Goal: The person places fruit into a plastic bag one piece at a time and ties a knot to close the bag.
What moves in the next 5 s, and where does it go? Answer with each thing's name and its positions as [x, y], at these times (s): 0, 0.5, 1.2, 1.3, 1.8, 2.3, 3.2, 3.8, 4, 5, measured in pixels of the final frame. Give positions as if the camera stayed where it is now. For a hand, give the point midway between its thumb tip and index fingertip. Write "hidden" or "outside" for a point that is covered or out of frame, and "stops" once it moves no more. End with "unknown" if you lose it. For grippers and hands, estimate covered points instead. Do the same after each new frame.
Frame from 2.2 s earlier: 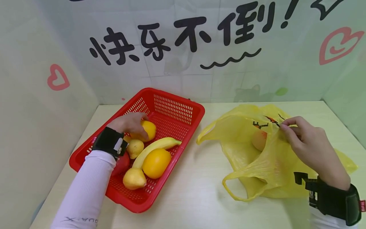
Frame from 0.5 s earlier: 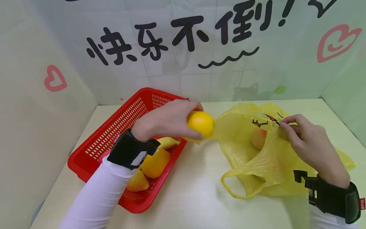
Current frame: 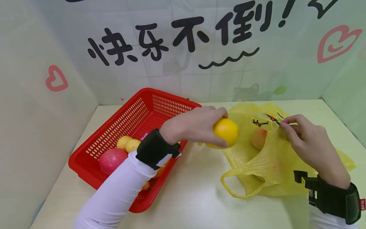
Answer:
orange: [224, 133] [246, 141] [255, 135] [256, 135] [260, 131] hidden hidden hidden hidden [256, 145]
left hand: [222, 133] [241, 140] [248, 137] [250, 137] [253, 134] [253, 132] [256, 138] [257, 141] unknown

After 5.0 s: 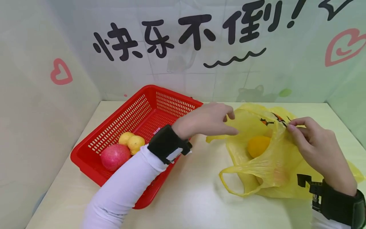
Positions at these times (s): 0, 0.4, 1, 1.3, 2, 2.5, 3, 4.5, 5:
orange: [157, 160] [157, 160] [157, 160] [157, 161] [158, 161] [158, 160] [158, 145] [230, 141] [241, 142]
left hand: [230, 126] [191, 127] [167, 154] [166, 161] [165, 162] [164, 160] [162, 145] [230, 137] [240, 138]

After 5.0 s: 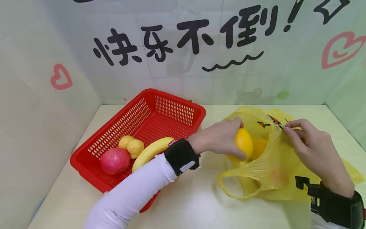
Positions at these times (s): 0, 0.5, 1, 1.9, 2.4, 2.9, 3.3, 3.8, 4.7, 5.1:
orange: [240, 144] [246, 138] [250, 132] [242, 138] [240, 139] stops
left hand: [239, 140] [244, 135] [248, 138] [241, 132] [240, 135] [240, 137] [240, 137] [239, 137] [197, 123] [176, 128]

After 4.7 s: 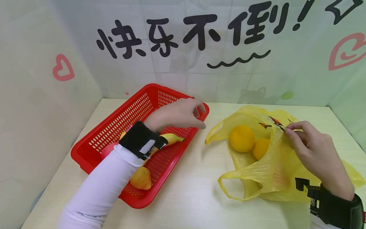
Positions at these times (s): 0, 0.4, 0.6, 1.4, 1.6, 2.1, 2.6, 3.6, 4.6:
yellow banana: [163, 141] [163, 141] [163, 141] [156, 147] [156, 148] [157, 147] [160, 136] [183, 131] [233, 139]
left hand: [201, 121] [179, 125] [171, 129] [164, 141] [163, 141] [161, 146] [165, 137] [186, 130] [233, 139]

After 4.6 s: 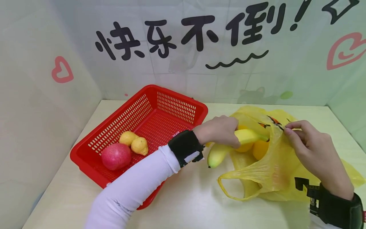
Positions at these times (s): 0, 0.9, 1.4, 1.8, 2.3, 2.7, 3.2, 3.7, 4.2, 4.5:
yellow banana: [232, 139] [250, 138] [252, 143] [256, 148] [257, 146] [258, 143] [258, 139] stops
left hand: [232, 139] [252, 135] [256, 135] [258, 136] [261, 134] [258, 136] [255, 135] [250, 133] [242, 132] [219, 120]

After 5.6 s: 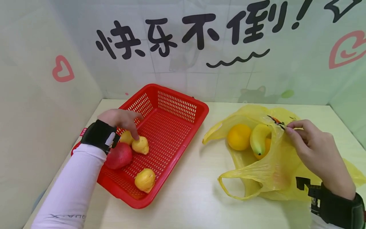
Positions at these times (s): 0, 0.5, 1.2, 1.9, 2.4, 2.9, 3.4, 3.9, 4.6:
small yellow pear: [128, 137] [130, 137] [134, 139] [139, 129] [176, 119] [226, 132] [240, 142] [257, 146] [267, 147]
left hand: [143, 129] [141, 139] [141, 137] [146, 127] [179, 117] [226, 129] [241, 138] [256, 143] [262, 149]

